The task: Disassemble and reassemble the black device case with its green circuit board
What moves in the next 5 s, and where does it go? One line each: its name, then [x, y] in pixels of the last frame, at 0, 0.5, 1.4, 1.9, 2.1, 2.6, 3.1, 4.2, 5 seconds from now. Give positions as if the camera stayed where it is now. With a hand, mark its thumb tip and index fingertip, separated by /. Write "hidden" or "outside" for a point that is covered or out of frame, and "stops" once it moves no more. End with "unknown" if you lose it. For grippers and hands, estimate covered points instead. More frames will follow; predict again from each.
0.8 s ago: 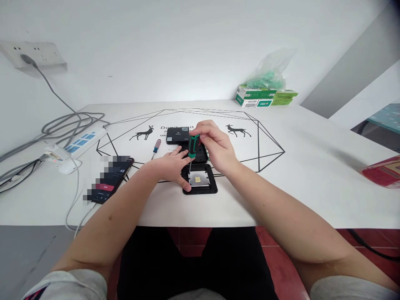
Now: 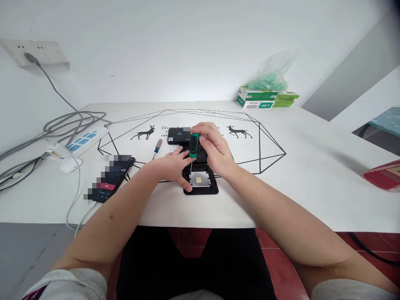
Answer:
left hand: [193, 193]/[195, 158] [193, 193]/[195, 157] [193, 192]/[197, 157] [193, 193]/[196, 157] [192, 194]/[196, 157] [192, 193]/[194, 158] [192, 193]/[196, 158] [192, 193]/[197, 158] [191, 175]/[190, 177]
right hand: [201, 136]/[189, 133] [191, 143]/[191, 136] [196, 141]/[192, 133] [191, 143]/[190, 137] [198, 140]/[191, 136] [205, 137]/[190, 135] [189, 144]/[194, 135] [190, 146]/[193, 135] [197, 145]/[191, 132]

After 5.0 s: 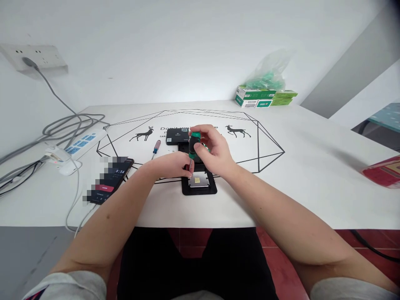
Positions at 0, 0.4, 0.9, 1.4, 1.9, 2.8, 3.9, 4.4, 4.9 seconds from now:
green and black screwdriver: [193, 149] [195, 146] [207, 134] [202, 148] [204, 149] [201, 155] [190, 163] [191, 161] [192, 160]
left hand: [190, 175]/[189, 177] [191, 172]/[187, 174] [177, 156]/[175, 160] [172, 149]/[175, 151] [195, 182]/[190, 176] [187, 185]/[189, 176] [188, 186]/[191, 176] unknown
right hand: [195, 145]/[189, 132] [192, 143]/[191, 128] [199, 131]/[206, 114] [191, 144]/[190, 132] [195, 145]/[194, 137] [194, 144]/[197, 134] [188, 155]/[179, 151] [190, 155]/[184, 150] [190, 150]/[187, 146]

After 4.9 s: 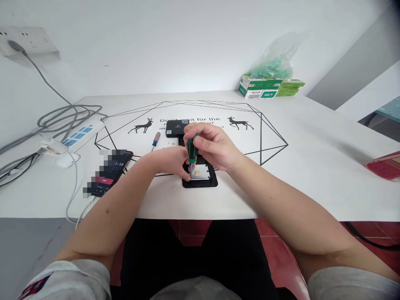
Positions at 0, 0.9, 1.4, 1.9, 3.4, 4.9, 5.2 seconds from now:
green and black screwdriver: [193, 152] [191, 150] [191, 148] [191, 147] [190, 146] [216, 129] [209, 136]
right hand: [191, 141]/[187, 138] [191, 137]/[187, 133] [194, 130]/[185, 132] [195, 127]/[187, 127] [193, 134]/[185, 126] [210, 118]/[216, 107] [202, 130]/[205, 120]

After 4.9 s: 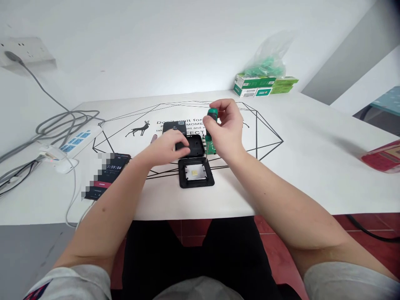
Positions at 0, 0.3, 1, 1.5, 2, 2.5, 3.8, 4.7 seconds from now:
green and black screwdriver: [210, 129] [204, 137] [201, 142] [201, 142] [198, 147] [200, 145] stops
left hand: [188, 150]/[187, 149] [197, 183]/[191, 172] [192, 180]/[186, 170] [192, 180]/[188, 170] [195, 180]/[196, 163] [195, 180]/[197, 161] [195, 180]/[195, 163] [195, 180]/[194, 164]
right hand: [204, 119]/[209, 108] [197, 131]/[199, 121] [195, 135]/[198, 127] [190, 136]/[197, 129] [200, 128]/[192, 134] [204, 121]/[196, 130] [202, 116]/[195, 129] [200, 115]/[191, 127]

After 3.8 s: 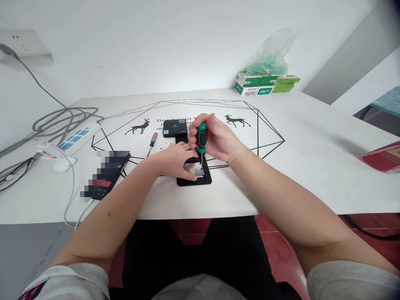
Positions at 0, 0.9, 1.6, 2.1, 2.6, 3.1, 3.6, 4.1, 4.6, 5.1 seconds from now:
green and black screwdriver: [202, 142] [201, 141] [200, 142] [199, 140] [199, 137] [199, 143] [205, 130] [219, 123] [239, 144] [249, 137]
left hand: [196, 179]/[196, 162] [196, 179]/[195, 162] [196, 179]/[195, 163] [196, 179]/[195, 163] [197, 178]/[197, 161] [195, 168]/[196, 163] [199, 165]/[196, 162] [182, 147]/[175, 150] [164, 137]/[167, 141] [182, 158]/[179, 148]
right hand: [205, 114]/[197, 127] [203, 113]/[193, 125] [200, 118]/[191, 122] [199, 113]/[187, 120] [195, 119]/[194, 114] [188, 130]/[188, 128] [206, 108]/[205, 106] [216, 100]/[213, 99] [227, 134]/[231, 134] [192, 179]/[190, 174]

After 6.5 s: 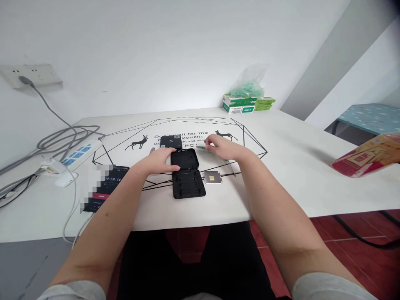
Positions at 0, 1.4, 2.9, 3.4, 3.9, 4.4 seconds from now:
green circuit board: [204, 148] [179, 157] [184, 156] stops
left hand: [179, 167]/[177, 151] [178, 171]/[176, 148] [177, 170]/[177, 156] [177, 170]/[177, 158] [178, 169]/[178, 158] [162, 157]/[167, 154]
right hand: [207, 147]/[209, 148] [184, 162]/[183, 164] [180, 164]/[197, 166] [185, 167]/[195, 156] [207, 178]/[208, 166] [212, 182]/[208, 171]

